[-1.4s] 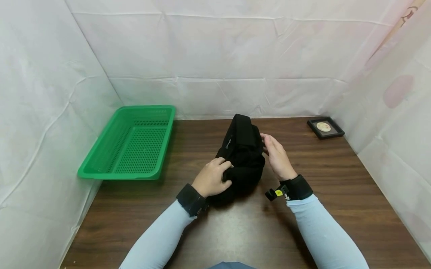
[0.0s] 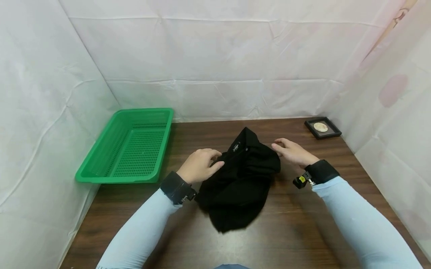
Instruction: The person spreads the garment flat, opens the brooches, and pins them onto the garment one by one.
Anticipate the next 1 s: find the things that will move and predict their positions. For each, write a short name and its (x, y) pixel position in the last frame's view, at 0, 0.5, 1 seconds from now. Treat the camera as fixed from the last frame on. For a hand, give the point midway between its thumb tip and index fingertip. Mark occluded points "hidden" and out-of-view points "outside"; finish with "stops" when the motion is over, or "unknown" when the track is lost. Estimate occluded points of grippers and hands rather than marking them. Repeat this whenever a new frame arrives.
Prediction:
right hand: (274, 143) (263, 140) (261, 144)

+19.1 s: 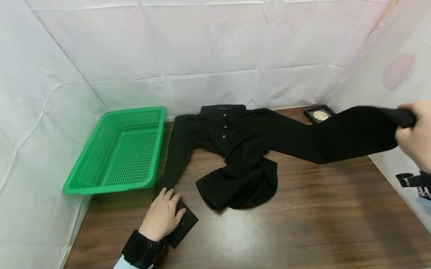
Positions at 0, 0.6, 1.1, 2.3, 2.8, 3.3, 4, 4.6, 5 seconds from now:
black button-up shirt: hidden (239, 154) (239, 153) (239, 154) (241, 154) (245, 151) (245, 148) (244, 150) (243, 156)

